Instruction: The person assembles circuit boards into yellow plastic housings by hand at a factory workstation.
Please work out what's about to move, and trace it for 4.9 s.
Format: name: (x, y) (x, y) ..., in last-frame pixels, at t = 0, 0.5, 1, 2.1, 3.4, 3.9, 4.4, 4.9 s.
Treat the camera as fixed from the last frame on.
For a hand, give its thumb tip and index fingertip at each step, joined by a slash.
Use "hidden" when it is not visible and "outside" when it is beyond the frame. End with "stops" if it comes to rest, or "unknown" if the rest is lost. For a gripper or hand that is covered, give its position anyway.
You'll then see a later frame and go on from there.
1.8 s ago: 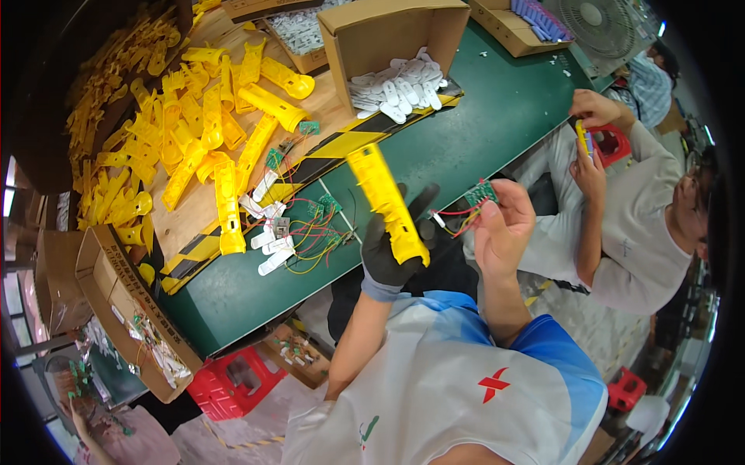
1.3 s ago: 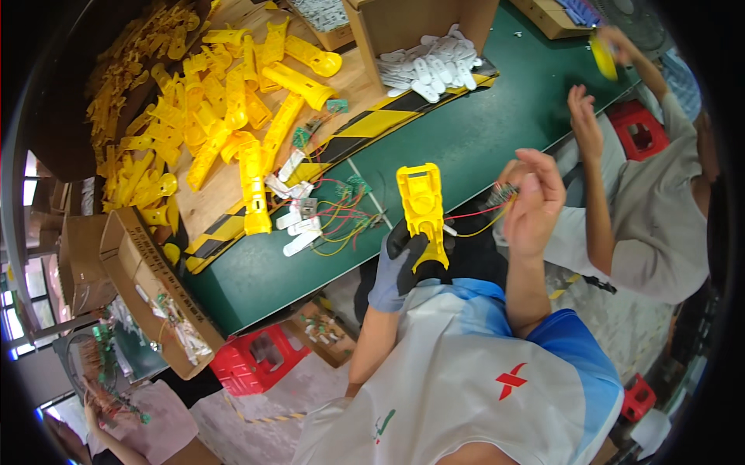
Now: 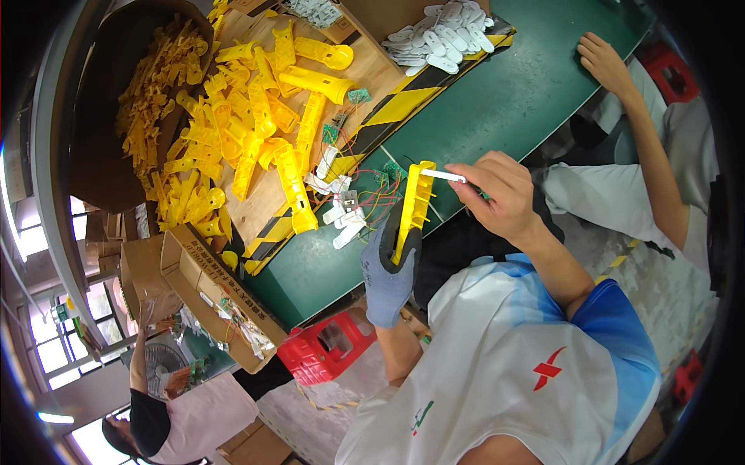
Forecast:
yellow plastic housing: (413, 209) (434, 252) (392, 255) (281, 252) (414, 232) (421, 234) (430, 229) (431, 232)
green circuit board with wires and white tab: hidden hidden (462, 260) (437, 222) (427, 224) (425, 225) (434, 221) (433, 224)
left hand: (414, 234)/(399, 211) (426, 277)/(424, 245) (320, 256)/(298, 212) (293, 253)/(269, 237) (414, 238)/(402, 211) (422, 241)/(410, 212) (427, 238)/(415, 211) (431, 244)/(420, 217)
right hand: (457, 182)/(455, 169) (461, 241)/(436, 226) (441, 212)/(420, 213) (431, 243)/(417, 216) (445, 225)/(436, 215) (439, 223)/(433, 215) (448, 220)/(441, 212) (445, 223)/(442, 215)

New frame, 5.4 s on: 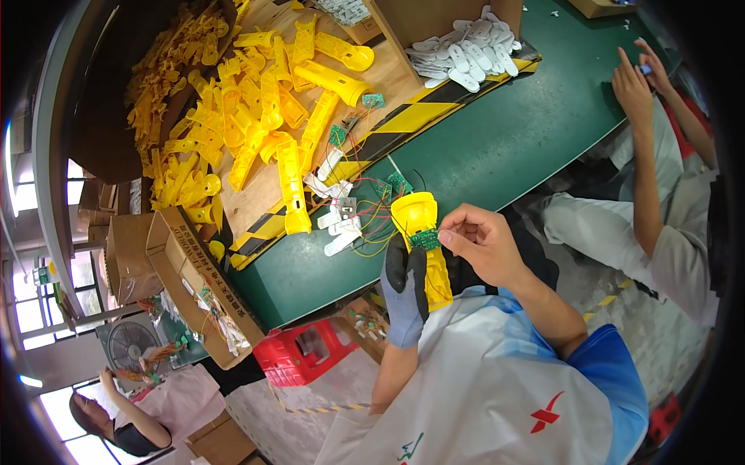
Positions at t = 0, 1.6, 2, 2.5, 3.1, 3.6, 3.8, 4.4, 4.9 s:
yellow plastic housing: (424, 249) (445, 238) (433, 243) (434, 220) (453, 210) stops
green circuit board with wires and white tab: (425, 239) (437, 225) (427, 231) (424, 208) (446, 198) (440, 199) (443, 199) (457, 201) (454, 201)
small white plastic strip: hidden hidden hidden (467, 90) (467, 216) (464, 192) (466, 189) (467, 200) (462, 199)
left hand: (418, 252)/(418, 241) (438, 231)/(433, 216) (431, 231)/(434, 229) (420, 208)/(436, 206) (442, 213)/(426, 192) (446, 209)/(429, 181) (448, 209)/(433, 184) (461, 215)/(447, 189) (456, 216)/(447, 196)
right hand: (443, 235)/(444, 236) (452, 225)/(460, 231) (493, 124)/(494, 128) (476, 104)/(476, 99) (471, 200)/(468, 213) (459, 206)/(457, 187) (463, 207)/(458, 174) (471, 216)/(460, 181) (469, 211)/(457, 181)

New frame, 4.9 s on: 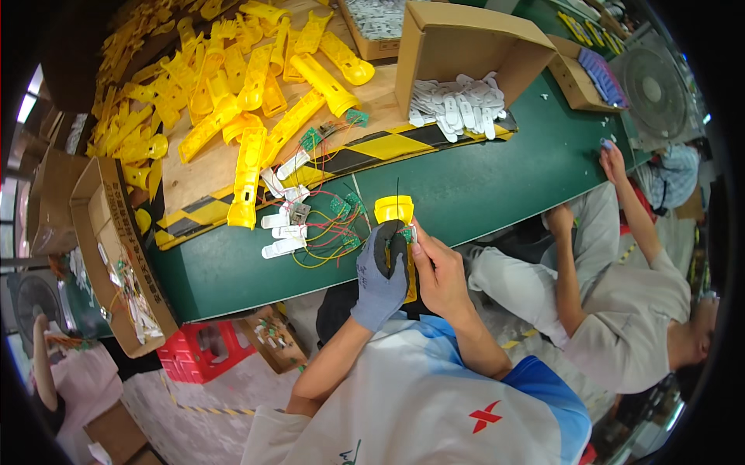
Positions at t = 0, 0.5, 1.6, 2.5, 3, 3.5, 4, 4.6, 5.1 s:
yellow plastic housing: (399, 245) (395, 247) (530, 147) (530, 155) (530, 155) (530, 155) (530, 155) hidden hidden
green circuit board with wires and white tab: (406, 234) (402, 234) (529, 140) (529, 140) (529, 140) (529, 140) (529, 140) hidden hidden
yellow plastic housing: (247, 177) (247, 177) (247, 177) (323, 289) (391, 313) (395, 300) (384, 303) (327, 295) (343, 280)
green circuit board with wires and white tab: (350, 241) (350, 241) (350, 241) (350, 241) (350, 241) (350, 241) (350, 241) (391, 330) hidden
left hand: (402, 248)/(398, 228) (398, 243)/(393, 226) (263, 225)/(213, 207) (306, 281)/(313, 252) (401, 326)/(406, 292) (406, 333)/(405, 302) (389, 337)/(397, 306) (343, 305)/(342, 279) (369, 296)/(351, 272)
right hand: (417, 246)/(413, 217) (413, 249)/(410, 220) (528, 162)/(540, 130) outside outside (466, 415)/(471, 402) (377, 251)/(374, 212) (411, 336)/(392, 281) (405, 307)/(405, 257)

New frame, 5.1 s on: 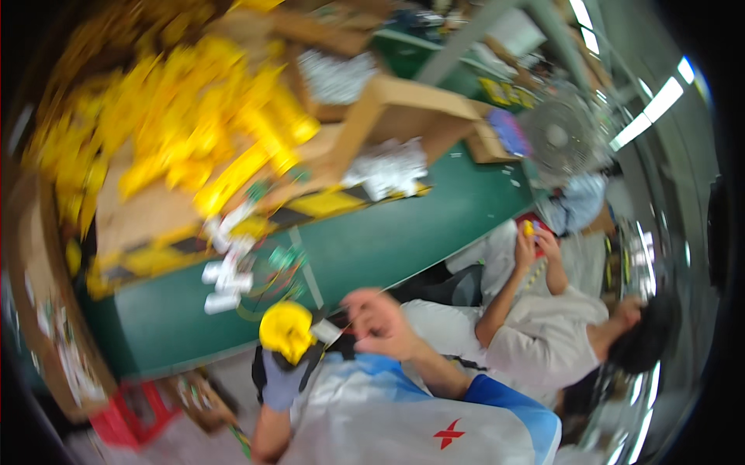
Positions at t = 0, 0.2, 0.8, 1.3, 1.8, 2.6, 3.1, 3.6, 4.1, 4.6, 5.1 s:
yellow plastic housing: (287, 331) (266, 337) (256, 318) (234, 309) (238, 298) (242, 291) (219, 269) (304, 284) (304, 280) (272, 279) (274, 276)
left hand: (313, 345)/(293, 324) (296, 338)/(271, 315) (240, 298)/(254, 284) (240, 320)/(262, 306) (260, 318)/(282, 303) (260, 290)/(236, 278) (249, 273)/(215, 248) (321, 312)/(296, 275) (315, 302)/(296, 276) (301, 291)/(277, 267) (289, 289)/(266, 265)
right hand: (353, 349)/(348, 305) (321, 334)/(317, 321) (308, 327)/(316, 329) (297, 323)/(289, 315) (298, 312)/(286, 295) (326, 301)/(334, 301) (346, 307)/(340, 306) (328, 259)/(321, 276) (322, 266)/(317, 279) (337, 283)/(332, 277) (344, 280)/(339, 274)

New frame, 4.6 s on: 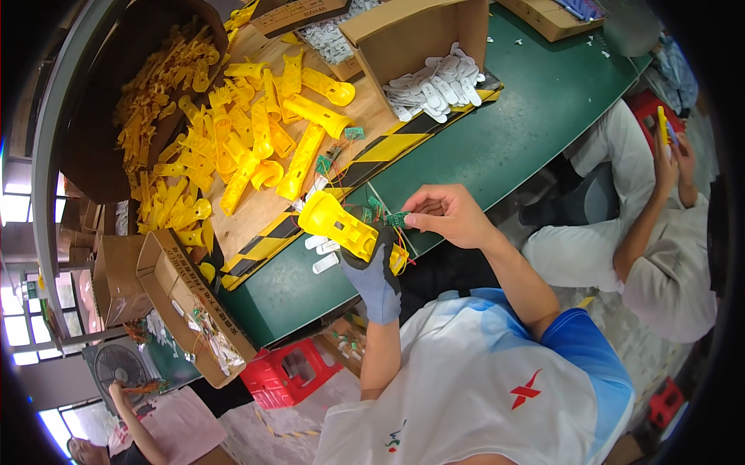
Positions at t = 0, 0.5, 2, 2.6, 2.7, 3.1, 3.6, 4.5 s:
yellow plastic housing: (352, 231) (354, 228) (389, 236) (396, 238) (392, 239) (397, 239) (396, 237) (395, 234)
small white plastic strip: hidden hidden hidden hidden hidden hidden (431, 120) (422, 184)
left hand: (382, 235)/(358, 219) (369, 237)/(349, 219) (382, 233)/(385, 223) (393, 227)/(399, 223) (392, 229)/(395, 225) (393, 229)/(397, 225) (392, 226)/(370, 202) (391, 221)/(386, 210)
right hand: (410, 220)/(406, 215) (416, 215)/(413, 210) (400, 221)/(403, 217) (402, 221)/(409, 222) (398, 222)/(405, 222) (444, 122)/(449, 116) (443, 132)/(444, 123) (437, 194)/(435, 186)

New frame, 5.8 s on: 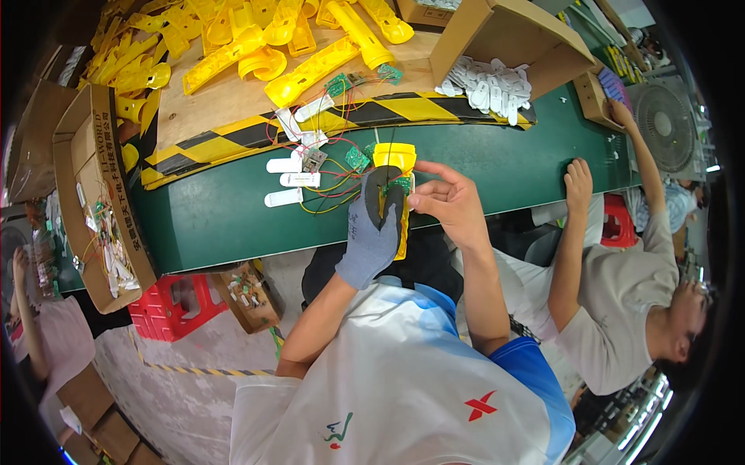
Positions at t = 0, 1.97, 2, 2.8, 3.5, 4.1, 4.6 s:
yellow plastic housing: (396, 198) (384, 201) (385, 200) (374, 201) (373, 198) (383, 200) (385, 185)
green circuit board with wires and white tab: (399, 186) (390, 187) (391, 186) (379, 188) (376, 183) (386, 187) (386, 177)
small white plastic strip: (412, 185) (402, 187) (403, 188) (396, 193) (398, 190) (400, 187) (403, 173)
left hand: (395, 195)/(390, 174) (387, 195)/(385, 177) (387, 196)/(385, 177) (382, 196)/(381, 179) (378, 188)/(360, 160) (385, 193)/(375, 173) (386, 195)/(374, 168)
right hand: (412, 195)/(412, 178) (403, 206)/(405, 176) (403, 207)/(405, 178) (399, 211)/(398, 185) (399, 213)/(399, 177) (403, 204)/(401, 177) (402, 221)/(407, 170)

